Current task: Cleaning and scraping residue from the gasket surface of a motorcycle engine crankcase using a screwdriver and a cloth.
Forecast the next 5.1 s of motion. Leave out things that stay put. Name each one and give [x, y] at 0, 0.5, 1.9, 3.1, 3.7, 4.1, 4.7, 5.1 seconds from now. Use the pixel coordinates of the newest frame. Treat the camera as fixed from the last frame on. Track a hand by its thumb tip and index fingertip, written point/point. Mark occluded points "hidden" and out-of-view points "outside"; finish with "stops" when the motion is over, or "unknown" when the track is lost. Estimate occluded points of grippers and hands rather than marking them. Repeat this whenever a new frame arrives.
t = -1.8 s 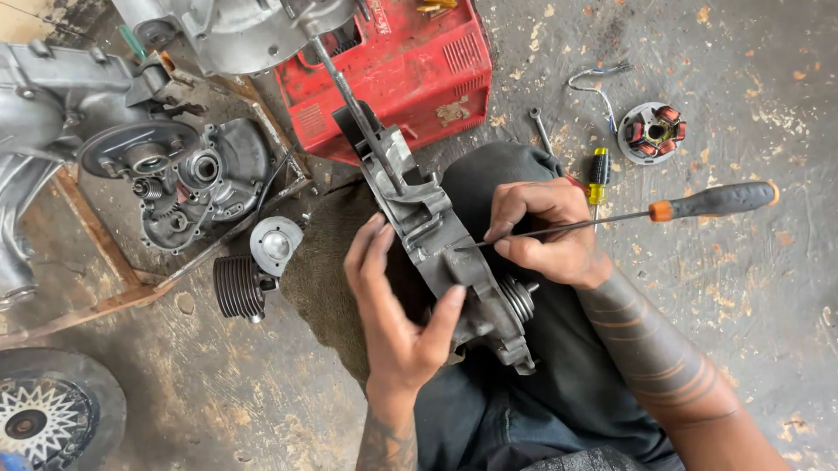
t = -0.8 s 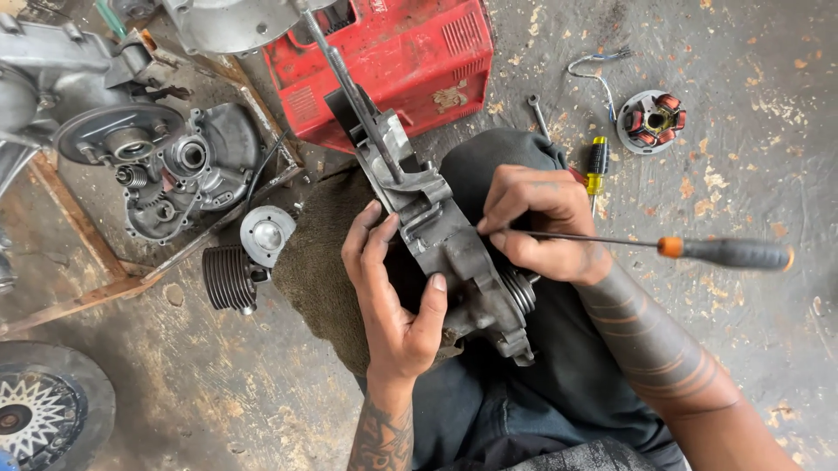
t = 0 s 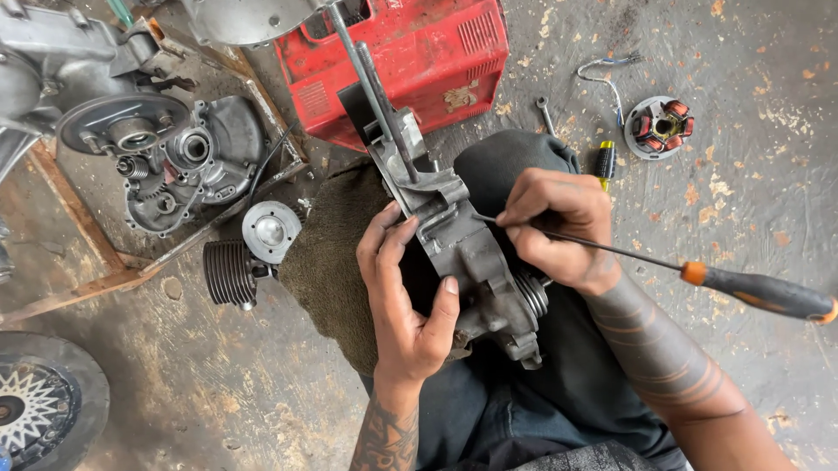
long screwdriver with black and orange handle: [687, 271] [676, 305] [666, 351] [666, 243] [662, 236] [655, 296] [508, 399] [523, 386]
olive-brown cloth: [333, 266] [333, 266] [333, 266] [333, 266] [333, 266] [357, 293] [333, 294] [336, 299]
left hand: [453, 285]/[415, 221] [453, 287]/[415, 222] [454, 289]/[418, 225] [450, 291]/[410, 237] [326, 351]/[334, 348] [349, 349]/[342, 325] [360, 376]/[355, 363] [382, 378]/[375, 361]
right hand: [518, 234]/[515, 229] [518, 237]/[513, 232] [504, 273]/[497, 264] [512, 249]/[507, 244] [537, 235]/[537, 221] [529, 255]/[539, 244] [392, 377]/[378, 372] [398, 400]/[374, 399]

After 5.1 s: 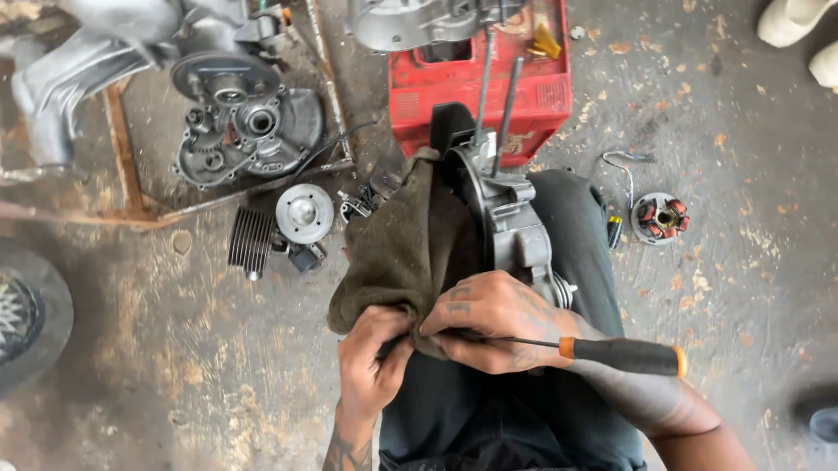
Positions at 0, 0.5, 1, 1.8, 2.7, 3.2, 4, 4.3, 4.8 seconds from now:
long screwdriver with black and orange handle: [563, 347] [695, 273] [712, 235] [688, 228] [691, 227] [680, 241] [681, 241] [672, 240] [677, 245]
grey metal crankcase half with long studs: [513, 235] [513, 235] [513, 224] [511, 224] [501, 224] [508, 220] stops
olive-brown cloth: [399, 255] [388, 241] stops
left hand: [413, 341]/[413, 322] [354, 337]/[353, 341] [479, 210]/[481, 148] [509, 227]/[505, 158] [546, 233]/[520, 169] [543, 234]/[520, 167] [543, 230]/[517, 167] stops
right hand: [446, 343]/[428, 335] [557, 230]/[561, 216] [553, 216]/[553, 220] [540, 216]/[548, 217] [545, 224]/[564, 222] [539, 226]/[553, 221] [539, 226]/[552, 221] [535, 227]/[541, 221] [541, 225]/[552, 221]

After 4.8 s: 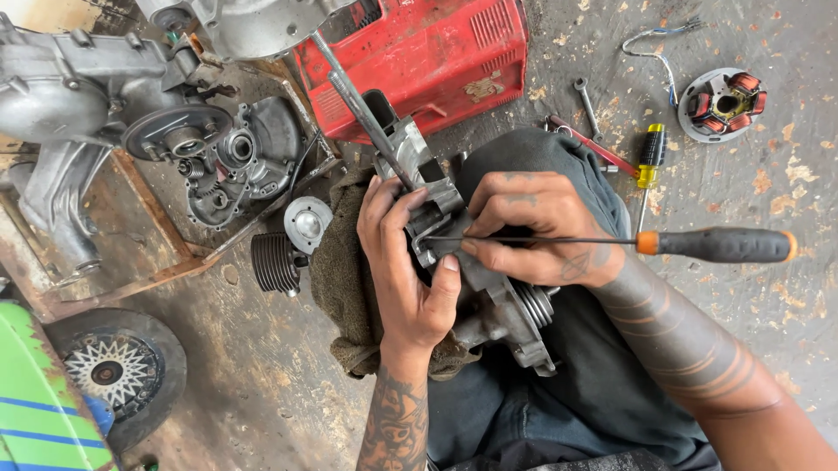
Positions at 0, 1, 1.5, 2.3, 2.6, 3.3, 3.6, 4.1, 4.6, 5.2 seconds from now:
long screwdriver with black and orange handle: [640, 242] [624, 245] [637, 231] [613, 242] [626, 240] [624, 235] [619, 243] [633, 248] [638, 209] [627, 243]
left hand: [460, 259]/[426, 190] [449, 253]/[418, 191] [448, 252]/[418, 190] [444, 254]/[425, 200] [441, 245]/[423, 196] [443, 256]/[423, 203] [443, 258]/[421, 204] [449, 271]/[423, 204] stops
right hand: [471, 250]/[481, 243] [465, 251]/[467, 244] [472, 244]/[480, 234] [459, 257]/[456, 250] [466, 251]/[463, 241] [462, 257]/[466, 251] [458, 259]/[459, 252] [467, 262]/[476, 258] [473, 261]/[481, 255] [465, 258]/[467, 252]

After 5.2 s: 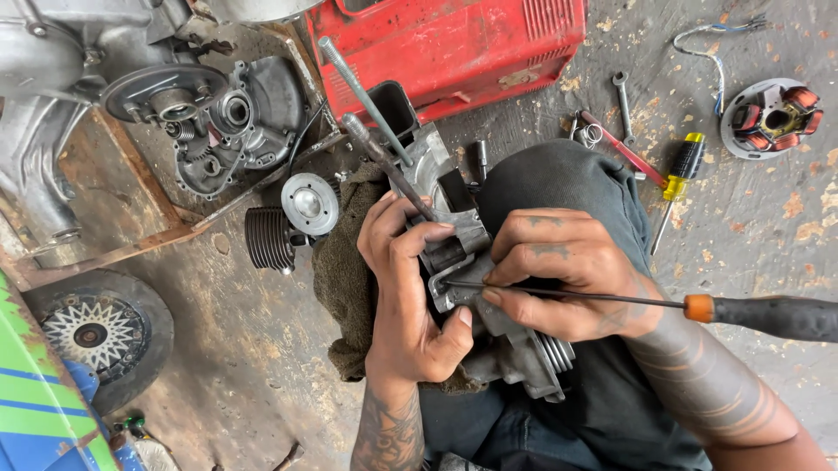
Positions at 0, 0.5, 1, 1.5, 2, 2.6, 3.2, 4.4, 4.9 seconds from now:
long screwdriver with black and orange handle: [691, 307] [708, 318] [704, 324] [622, 458] [537, 240] outside outside [532, 198] [525, 152]
grey metal crankcase half with long studs: [460, 262] [467, 277] [470, 326] [456, 350] [427, 370] outside outside outside [415, 462]
olive-brown cloth: [344, 288] [344, 288] [391, 309] [392, 292] [381, 289] [310, 401] [196, 454] [267, 398] [296, 371]
left hand: [476, 313]/[450, 229] [472, 330]/[448, 244] [388, 399]/[330, 350] [360, 383]/[353, 372] [347, 389]/[345, 376] outside outside outside outside
right hand: [495, 296]/[498, 291] [492, 287]/[503, 289] [550, 271]/[574, 267] [479, 340]/[478, 321] [356, 157]/[358, 174] outside outside [360, 157]/[374, 169] [346, 138]/[362, 147]

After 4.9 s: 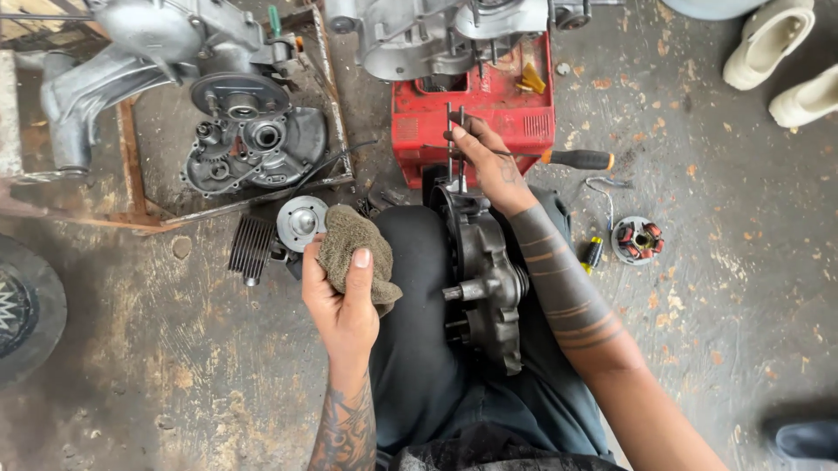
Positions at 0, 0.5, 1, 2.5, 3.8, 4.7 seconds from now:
long screwdriver with black and orange handle: [543, 157] [614, 177] [669, 201] [573, 239] [535, 208] [520, 192]
grey metal crankcase half with long studs: [482, 264] [507, 268] [507, 268] [490, 292] [503, 290] [507, 288]
olive-brown cloth: [357, 255] [404, 238] [486, 229] [421, 219] [438, 204] [441, 201]
left hand: [372, 251]/[366, 269] [422, 254]/[419, 245] [460, 236]/[473, 180] [461, 239]/[463, 226] [488, 257]/[463, 213] [487, 252]/[458, 213]
right hand: [452, 121]/[449, 137] [522, 135]/[520, 150] [568, 140]/[560, 148] [478, 239]/[483, 230] [481, 226]/[480, 222] [478, 214]/[475, 214]

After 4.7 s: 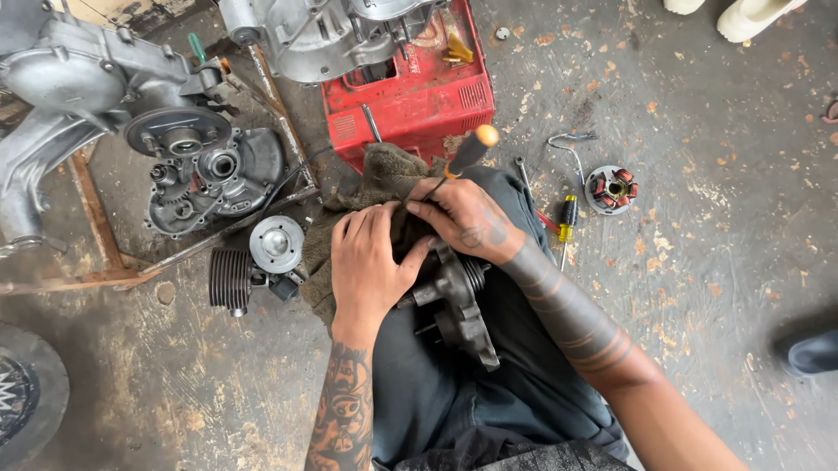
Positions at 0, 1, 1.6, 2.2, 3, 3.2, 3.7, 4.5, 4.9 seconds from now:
long screwdriver with black and orange handle: [449, 174] [459, 182] [459, 167] [432, 177] [428, 169] [453, 158] [438, 162] [440, 170] [422, 184]
right hand: [411, 207]/[410, 207] [411, 203]/[414, 208] [415, 197]/[417, 193] [406, 202]/[428, 210] [406, 200]/[412, 199] [411, 198]/[414, 197] [401, 196]/[409, 199] [402, 206]/[403, 206] [395, 201]/[400, 207]

